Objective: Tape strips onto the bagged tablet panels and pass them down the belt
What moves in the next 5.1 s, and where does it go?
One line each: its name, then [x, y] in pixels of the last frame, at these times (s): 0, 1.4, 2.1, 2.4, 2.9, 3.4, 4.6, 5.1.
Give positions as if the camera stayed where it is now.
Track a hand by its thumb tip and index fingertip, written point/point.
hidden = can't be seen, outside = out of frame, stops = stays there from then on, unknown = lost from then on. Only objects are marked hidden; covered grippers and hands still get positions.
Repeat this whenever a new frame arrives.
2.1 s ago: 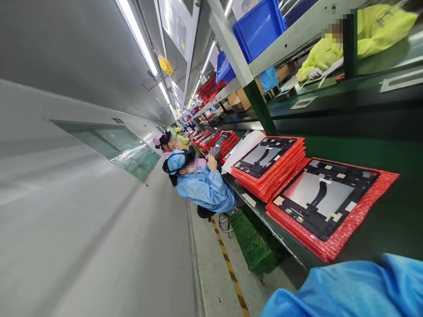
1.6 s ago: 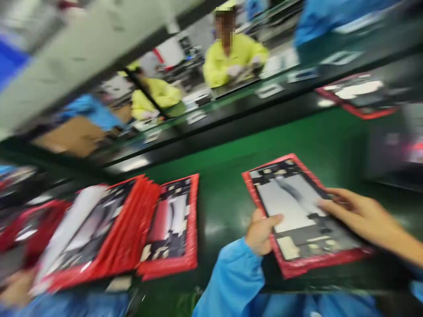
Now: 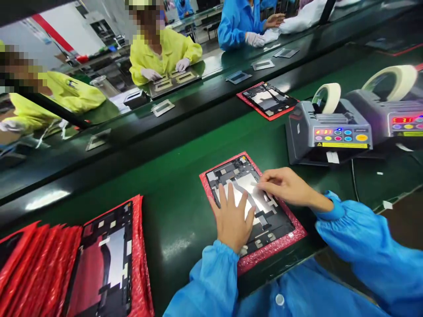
small white tape strip: [332, 157] [336, 154] [305, 178] [269, 188] stops
left hand: [256, 207]/[249, 191] [249, 206]/[246, 188] [251, 207]/[246, 188] [268, 214]/[269, 204] [267, 214]/[270, 203] [267, 212]/[270, 200] [266, 211]/[270, 199] [271, 211]/[271, 197]
right hand: [257, 186]/[263, 190] [330, 160]/[329, 165] [303, 179]/[307, 188] [268, 189]/[275, 198] [269, 190]/[281, 199] [270, 191]/[280, 199] [268, 188]/[269, 194] [268, 188]/[270, 194]

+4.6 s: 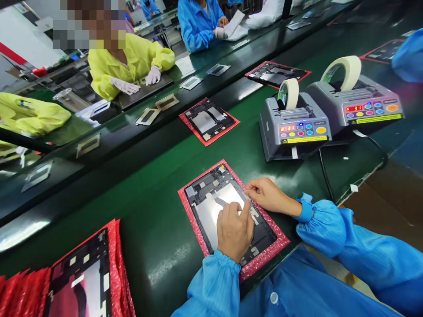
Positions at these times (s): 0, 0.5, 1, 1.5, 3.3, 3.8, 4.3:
tablet panel on red bubble bag: [209, 121] [209, 121] [209, 121] [209, 121] [193, 128] [237, 223] [234, 220]
left hand: [248, 215]/[251, 201] [252, 214]/[251, 199] [252, 215]/[250, 200] [246, 191]/[240, 201] [181, 141]/[182, 141] [214, 239]/[206, 226] unknown
right hand: [247, 191]/[250, 196] [247, 191]/[250, 196] [247, 190]/[250, 196] [248, 187]/[249, 193] [250, 174]/[248, 180] [272, 176]/[270, 183] [300, 156]/[298, 161]

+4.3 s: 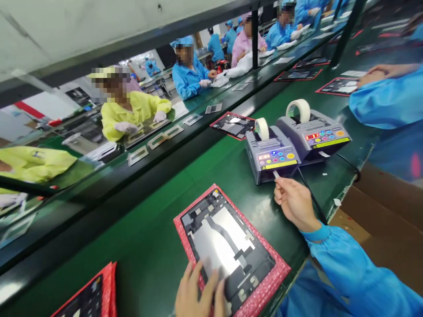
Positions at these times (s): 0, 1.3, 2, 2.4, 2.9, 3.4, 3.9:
small white tape strip: hidden [280, 175] [280, 181] [243, 217] [241, 217] stops
right hand: [280, 179]/[280, 183] [249, 200]/[254, 201] [281, 181]/[287, 188] [242, 217]/[249, 221] [243, 219]/[249, 222] [243, 216]/[248, 222] [242, 213]/[244, 217]

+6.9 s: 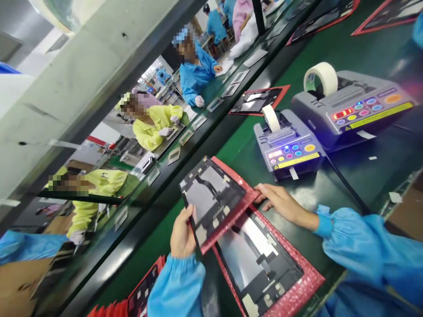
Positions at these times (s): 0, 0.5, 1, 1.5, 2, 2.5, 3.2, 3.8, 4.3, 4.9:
tablet panel on red bubble bag: [215, 200] [249, 259] [250, 257] [255, 253] stops
small white tape strip: [293, 173] [293, 173] [292, 176] [232, 229] [228, 230] hidden hidden hidden hidden hidden
small white tape strip: hidden hidden hidden [299, 172] [299, 172] [299, 172] [296, 180] [260, 225] stops
left hand: [197, 208]/[198, 203] [226, 266]/[219, 257] [231, 281]/[221, 272] [249, 257]/[240, 237] [245, 253]/[238, 235] [246, 253]/[242, 232] [243, 250]/[240, 229] [267, 250]/[267, 237] stops
right hand: [260, 188]/[256, 198] [288, 232]/[287, 233] [298, 178]/[300, 180] [236, 232]/[243, 233] [233, 233]/[238, 233] [257, 211]/[263, 209] [296, 183]/[306, 191] [261, 225]/[267, 232] stops

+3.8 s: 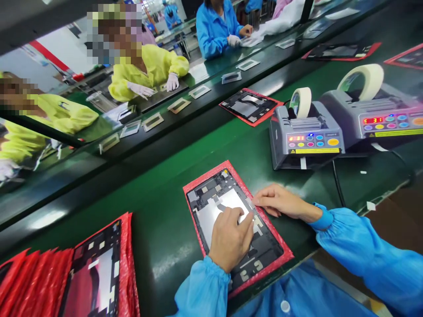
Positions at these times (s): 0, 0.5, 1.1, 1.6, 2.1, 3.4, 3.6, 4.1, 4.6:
left hand: [251, 225]/[254, 214] [250, 226]/[254, 213] [249, 226]/[253, 213] [252, 222]/[254, 209] [251, 222]/[254, 209] [248, 203]/[248, 218] [242, 188]/[238, 201] unknown
right hand: [254, 202]/[255, 210] [253, 204]/[253, 212] [253, 204]/[253, 211] [254, 206]/[253, 211] [248, 200]/[253, 204] [252, 191]/[254, 198] [254, 187]/[256, 194] [252, 189]/[253, 198] [255, 179]/[258, 190]

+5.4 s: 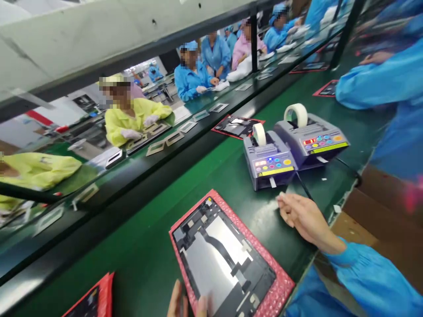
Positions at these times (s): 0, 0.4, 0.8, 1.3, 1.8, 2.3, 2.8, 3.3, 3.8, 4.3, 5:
small white tape strip: [273, 182] [274, 182] [230, 222] [204, 227] [203, 217] hidden hidden hidden hidden hidden hidden
small white tape strip: hidden hidden [277, 182] [277, 182] [277, 182] [277, 182] [268, 200] [235, 221] stops
right hand: [282, 199]/[280, 206] [277, 184]/[279, 188] [232, 224]/[239, 226] [208, 230]/[213, 230] [204, 220]/[213, 218] [284, 179]/[289, 185] [268, 198]/[272, 205] [238, 219]/[251, 225] [237, 219]/[251, 227] [243, 227]/[238, 227] [233, 222]/[241, 223]

